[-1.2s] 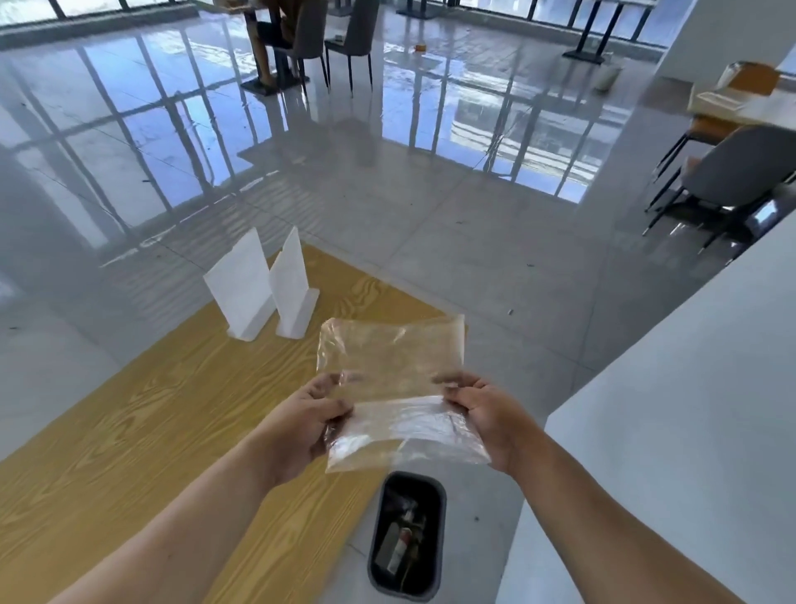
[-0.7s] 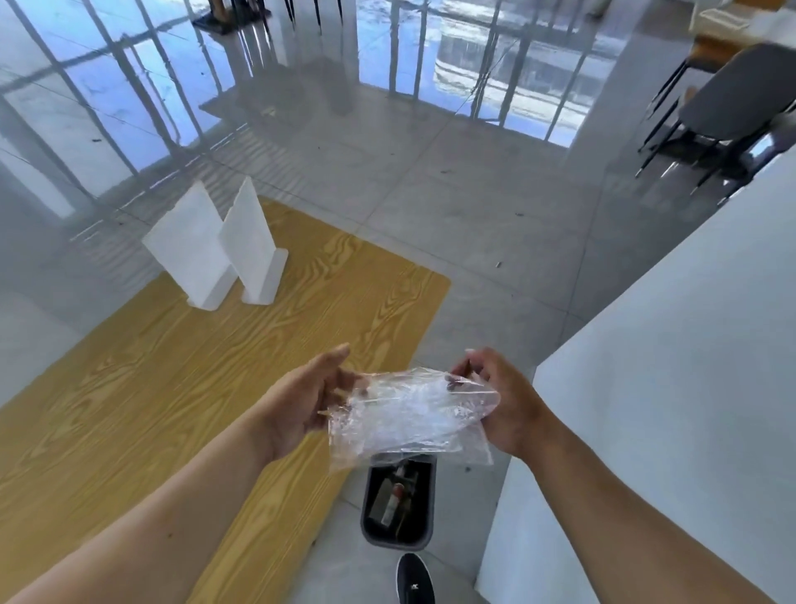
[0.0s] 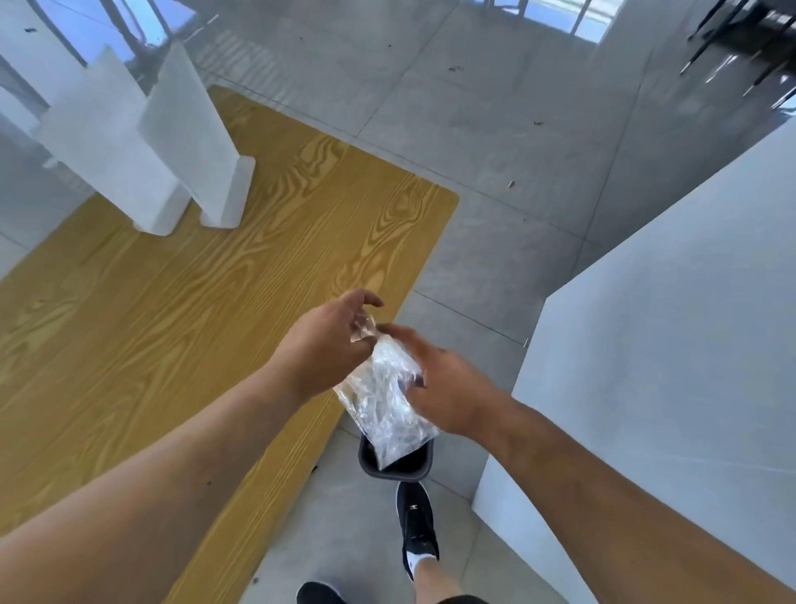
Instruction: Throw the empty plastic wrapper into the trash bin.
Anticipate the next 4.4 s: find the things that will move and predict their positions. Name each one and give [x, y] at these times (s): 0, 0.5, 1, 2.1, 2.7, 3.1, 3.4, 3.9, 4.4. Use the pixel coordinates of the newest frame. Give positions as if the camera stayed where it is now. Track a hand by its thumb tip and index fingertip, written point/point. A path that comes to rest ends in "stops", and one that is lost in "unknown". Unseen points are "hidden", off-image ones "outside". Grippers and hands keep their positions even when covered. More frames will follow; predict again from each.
clear plastic wrapper: [386, 399] [402, 389] [401, 395] [380, 417] [388, 428] [384, 426] [382, 427] [388, 417] [386, 409]
left hand: [376, 335]/[382, 303] [369, 341]/[337, 293] [371, 341]/[358, 294] [370, 348]/[356, 299] stops
right hand: [414, 381]/[377, 323] [441, 394]/[414, 381] [410, 425]/[416, 406] [398, 424]/[395, 420] [391, 415]/[402, 397] [397, 412]/[391, 410] [389, 409]/[388, 403] [394, 421]/[394, 404] [375, 429]/[387, 390]

